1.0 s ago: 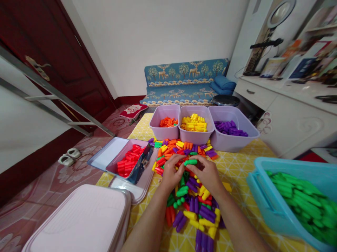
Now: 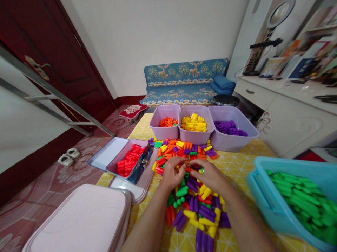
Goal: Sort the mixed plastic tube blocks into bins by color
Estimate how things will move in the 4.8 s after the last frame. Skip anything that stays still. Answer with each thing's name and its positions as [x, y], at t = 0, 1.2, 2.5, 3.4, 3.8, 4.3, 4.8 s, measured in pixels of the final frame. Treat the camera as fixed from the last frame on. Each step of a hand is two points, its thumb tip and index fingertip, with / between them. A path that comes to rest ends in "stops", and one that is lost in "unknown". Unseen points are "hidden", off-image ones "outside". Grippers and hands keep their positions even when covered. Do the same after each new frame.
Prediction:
red tube block: hidden [198, 157] [187, 162] hidden hidden hidden hidden
purple tube block: hidden hidden hidden [196, 159] [196, 159] [201, 170] [192, 174]
left hand: [185, 165]/[189, 161] [184, 162]/[185, 169] [183, 160]/[184, 160] [146, 152]/[132, 148] [187, 167]/[184, 155] [186, 165]/[188, 160] [186, 163]/[188, 158]
right hand: [192, 170]/[189, 164] [202, 154]/[201, 151] [192, 160]/[192, 153] [194, 159]/[194, 156] [195, 160]/[195, 155] [197, 170]/[191, 170] [193, 180]/[186, 171]

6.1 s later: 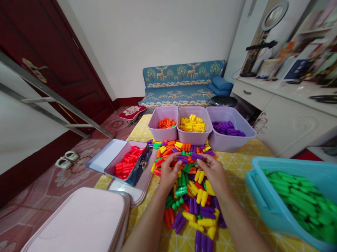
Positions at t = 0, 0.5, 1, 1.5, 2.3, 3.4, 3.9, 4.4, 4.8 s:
purple tube block: [197, 157] [204, 147] hidden hidden hidden hidden hidden hidden hidden
purple tube block: [183, 160] [182, 159] [185, 161] [192, 164] [212, 153] hidden hidden hidden hidden
left hand: [181, 161]/[181, 154] [181, 160]/[181, 154] [182, 161]/[184, 155] [186, 164]/[187, 160] [183, 163]/[186, 162] [193, 176]/[187, 154] [185, 164]/[186, 161] [180, 161]/[179, 155] [185, 165]/[185, 159]
right hand: [197, 159]/[197, 155] [207, 147]/[208, 148] [187, 163]/[187, 158] [189, 167]/[189, 161] [208, 152]/[209, 148] [193, 167]/[191, 152] [195, 166]/[192, 157] [194, 167]/[193, 161] [190, 166]/[187, 161]

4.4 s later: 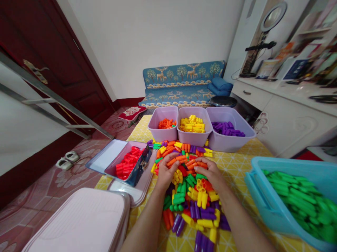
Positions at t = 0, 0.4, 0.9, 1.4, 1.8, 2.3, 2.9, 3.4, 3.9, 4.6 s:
orange tube block: [176, 160] [178, 164] [182, 168] [182, 164] [183, 163] [185, 164] [168, 134] hidden hidden hidden
left hand: [180, 161]/[179, 155] [185, 165]/[185, 159] [180, 161]/[183, 153] [182, 161]/[182, 156] [180, 161]/[179, 156] [189, 167]/[187, 157] [172, 137]/[165, 127] [180, 143]/[183, 138] [193, 161]/[189, 149] [191, 173]/[187, 153]
right hand: [194, 167]/[193, 162] [190, 167]/[187, 161] [188, 171]/[187, 163] [194, 163]/[194, 161] [190, 165]/[189, 160] [192, 161]/[191, 157] [194, 161]/[193, 160] [195, 160]/[194, 158] [198, 158]/[202, 150] [199, 161]/[195, 153]

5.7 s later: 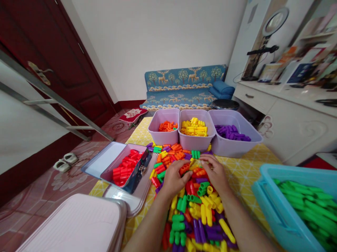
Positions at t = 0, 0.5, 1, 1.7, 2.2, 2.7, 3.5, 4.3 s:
green tube block: [196, 154] [196, 154] [196, 154] [200, 163] [233, 148] hidden hidden hidden
left hand: [192, 172]/[191, 162] [191, 172]/[191, 163] [191, 172]/[191, 162] [190, 172]/[190, 163] [190, 171]/[190, 163] [190, 171]/[190, 164] [186, 171]/[189, 161] [191, 170]/[187, 157]
right hand: [202, 161]/[199, 160] [203, 159]/[197, 160] [193, 160]/[193, 152] [204, 166]/[201, 156] [228, 146]/[231, 140] [313, 169]/[307, 149] [193, 170]/[187, 162] [194, 160]/[192, 159]

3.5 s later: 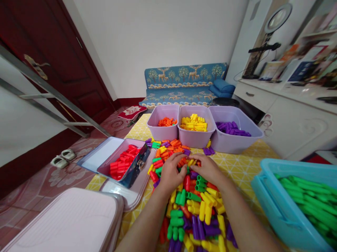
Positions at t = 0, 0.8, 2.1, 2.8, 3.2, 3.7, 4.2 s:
orange tube block: hidden hidden [188, 166] [185, 159] [182, 160] [185, 156] [186, 156]
left hand: [185, 166]/[188, 156] [189, 165]/[186, 151] [178, 161]/[177, 161] [186, 166]/[187, 154] [184, 163]/[186, 157] [183, 160]/[184, 156] [183, 161]/[183, 155]
right hand: [192, 165]/[186, 157] [193, 155]/[191, 154] [191, 163]/[190, 155] [187, 165]/[183, 153] [185, 163]/[182, 154] [188, 158]/[189, 154] [188, 158]/[187, 153]

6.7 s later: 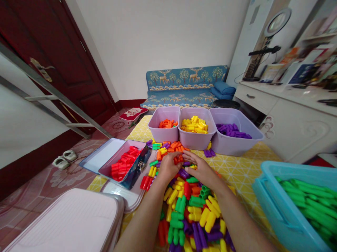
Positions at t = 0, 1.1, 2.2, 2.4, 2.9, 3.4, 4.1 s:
orange tube block: [179, 160] [167, 120] hidden hidden hidden hidden hidden
yellow tube block: hidden hidden [186, 166] [185, 162] [192, 156] hidden hidden
left hand: [180, 163]/[183, 154] [164, 124]/[163, 121] [186, 176]/[186, 157] [186, 170]/[186, 156] [188, 161]/[188, 155] [184, 160]/[186, 155] [187, 163]/[183, 159]
right hand: [187, 169]/[182, 151] [186, 164]/[183, 155] [190, 170]/[186, 157] [188, 166]/[184, 159] [193, 155]/[193, 153] [207, 145]/[209, 132] [197, 175]/[198, 169]

